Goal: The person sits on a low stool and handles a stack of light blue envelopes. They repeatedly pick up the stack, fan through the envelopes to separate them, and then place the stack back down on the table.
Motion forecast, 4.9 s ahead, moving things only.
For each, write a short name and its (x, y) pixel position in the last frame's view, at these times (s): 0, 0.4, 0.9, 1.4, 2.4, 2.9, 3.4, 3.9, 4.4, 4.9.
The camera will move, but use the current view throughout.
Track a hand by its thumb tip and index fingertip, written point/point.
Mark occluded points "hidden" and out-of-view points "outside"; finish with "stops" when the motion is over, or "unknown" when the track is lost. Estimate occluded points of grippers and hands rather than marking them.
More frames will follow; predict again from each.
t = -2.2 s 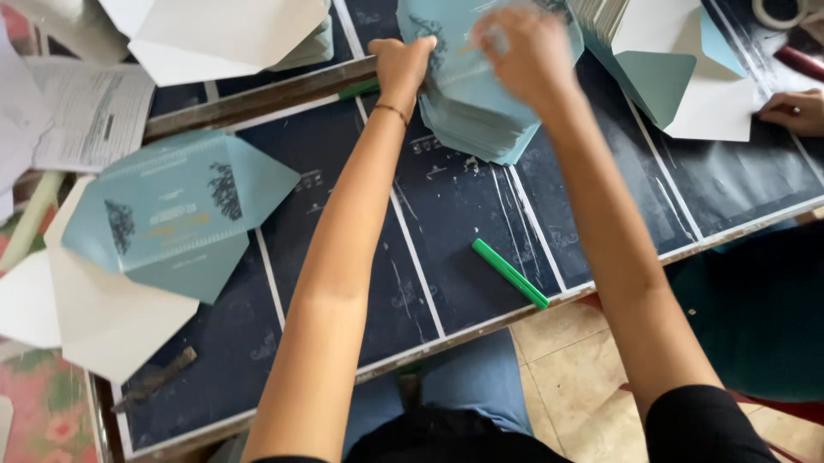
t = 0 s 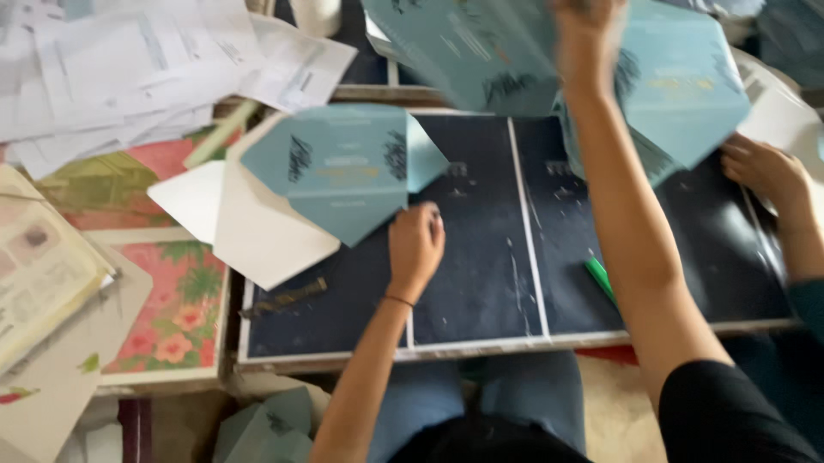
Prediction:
stack of light blue envelopes: hidden (547, 269) (496, 405) (499, 377) (493, 375) (490, 375) (493, 379) (493, 379) (503, 376) (504, 376)
left hand: (438, 226)/(435, 220) (480, 346)/(449, 299) (464, 435)/(445, 406) (466, 365)/(443, 340) (523, 438)/(525, 444) (529, 437)/(528, 447) (526, 437)/(526, 448) (530, 438)/(527, 452) (534, 431)/(557, 428) (543, 434)/(551, 428)

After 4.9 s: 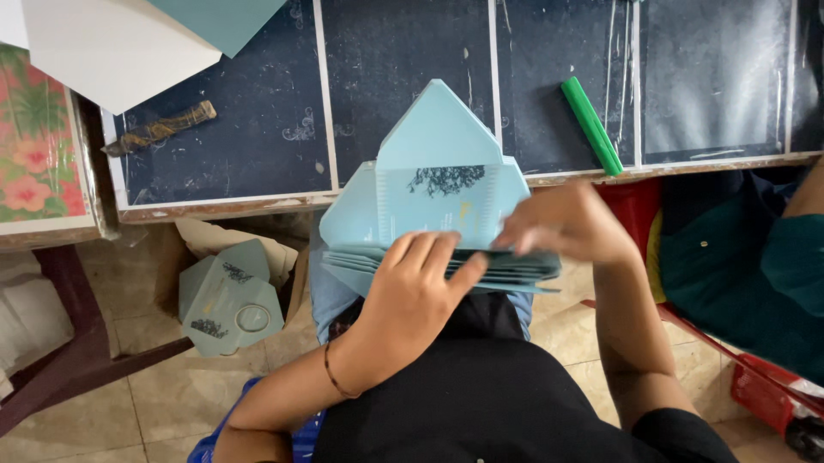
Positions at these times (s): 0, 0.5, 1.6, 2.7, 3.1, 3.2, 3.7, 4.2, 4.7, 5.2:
left hand: (468, 268)/(478, 261) (471, 275)/(465, 274) (478, 277)/(462, 282) (459, 283)/(461, 246) (448, 270)/(477, 253) (462, 270)/(464, 272) (468, 274)/(468, 275) (471, 280)/(471, 270) (465, 275)/(466, 256) (466, 277)/(465, 284)
right hand: (503, 251)/(496, 234) (478, 231)/(473, 224) (477, 202)/(474, 190) (501, 218)/(517, 217) (495, 170)/(498, 158) (487, 188)/(484, 176) (475, 199)/(458, 155) (498, 250)/(492, 224) (489, 213)/(494, 212) (484, 206)/(508, 216)

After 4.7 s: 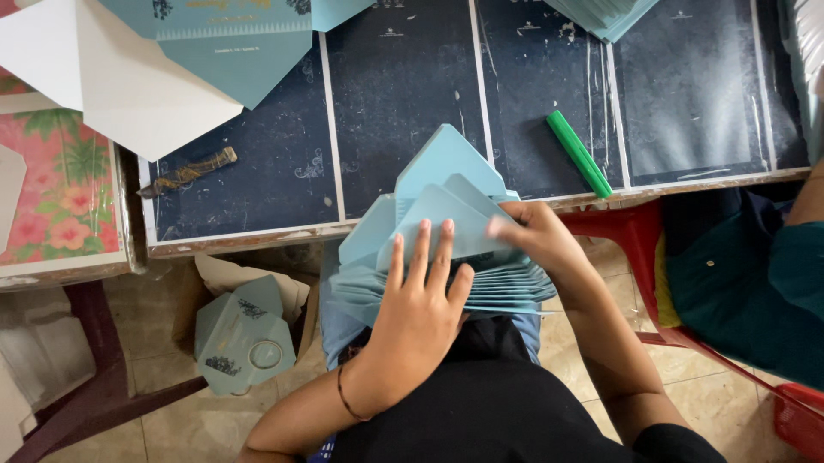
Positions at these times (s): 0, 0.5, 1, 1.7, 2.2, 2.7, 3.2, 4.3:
stack of light blue envelopes: (444, 240) (444, 243) (445, 253) (443, 251) (435, 252) (428, 247) stops
left hand: (463, 296)/(463, 277) (464, 296)/(462, 303) (458, 315)/(468, 320) (470, 302)/(470, 301) (457, 301)/(452, 309) (461, 301)/(456, 283) (450, 305)/(459, 286) (450, 305)/(455, 288)
right hand: (484, 237)/(489, 237) (479, 231)/(503, 240) (474, 228)/(463, 201) (482, 236)/(480, 229) (459, 224)/(455, 175) (475, 258)/(469, 249) (464, 250)/(454, 239) (473, 247)/(468, 249)

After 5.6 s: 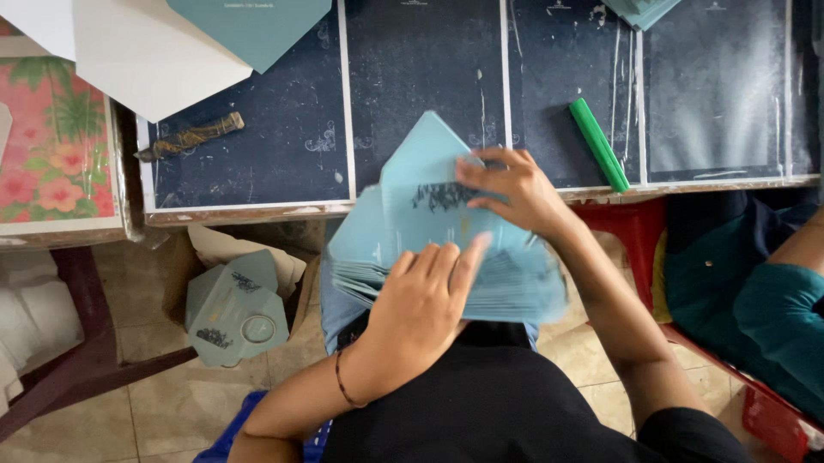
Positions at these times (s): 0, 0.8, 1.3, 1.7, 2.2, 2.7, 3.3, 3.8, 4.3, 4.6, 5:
stack of light blue envelopes: (440, 234) (442, 240) (439, 232) (441, 242) (445, 235) (450, 229) (465, 254) (438, 109) (476, 47) (486, 53) (471, 89)
left hand: (450, 287)/(491, 262) (464, 288)/(472, 270) (457, 279)/(490, 251) (456, 299)/(467, 269) (453, 318)/(466, 265) (457, 317)/(454, 248) (458, 312)/(468, 232) (374, 206)/(334, 172) (332, 151)/(338, 139) (360, 151)/(358, 132) (404, 140)/(370, 46)
right hand: (476, 203)/(470, 188) (472, 210)/(461, 177) (477, 199)/(468, 163) (492, 246)/(485, 225) (473, 188)/(481, 188) (489, 167)/(494, 180) (496, 210)/(484, 188) (590, 218)/(562, 157) (569, 149)/(637, 90) (574, 156)/(638, 102) (536, 153)/(567, 136)

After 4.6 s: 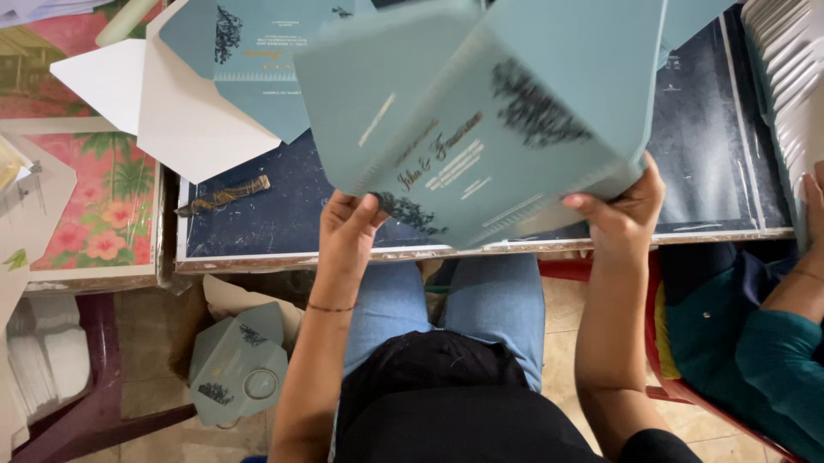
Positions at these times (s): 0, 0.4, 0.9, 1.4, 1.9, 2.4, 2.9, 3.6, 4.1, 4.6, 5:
stack of light blue envelopes: (476, 126) (465, 153) (474, 167) (474, 193) (479, 314) (459, 277) (452, 268) (453, 266) (457, 265) (462, 256) (462, 257)
left hand: (373, 205)/(370, 189) (410, 194)/(383, 123) (440, 190)/(418, 148) (438, 220)/(402, 211) (444, 346)/(400, 342) (431, 286)/(403, 265) (439, 288)/(431, 223) (477, 308)/(473, 306) (488, 316)/(505, 293) (489, 315)/(497, 309) (492, 320)/(491, 318)
right hand: (556, 206)/(606, 162) (524, 205)/(549, 190) (517, 211)/(558, 161) (517, 242)/(555, 207) (536, 341)/(554, 315) (498, 291)/(509, 250) (483, 279)/(480, 245) (498, 262)/(498, 262) (516, 255)/(513, 261) (505, 281)/(501, 272) (507, 296)/(494, 288)

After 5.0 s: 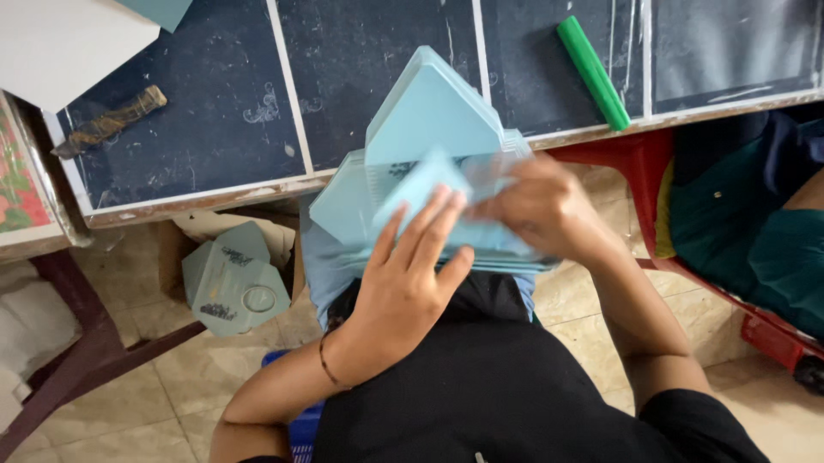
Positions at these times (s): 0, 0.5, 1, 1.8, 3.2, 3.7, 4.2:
stack of light blue envelopes: (427, 177) (423, 188) (419, 188) (421, 191) (421, 197) stops
left hand: (467, 256)/(466, 254) (459, 258)/(458, 258) (454, 270)/(458, 265) (461, 256)/(454, 257) (467, 303)/(474, 249) (461, 290)/(483, 253) (458, 295)/(459, 254)
right hand: (487, 222)/(471, 211) (482, 184)/(483, 188) (471, 181)/(460, 152) (472, 216)/(462, 212) (487, 139)/(494, 152) (467, 185)/(458, 167) (471, 221)/(466, 213)

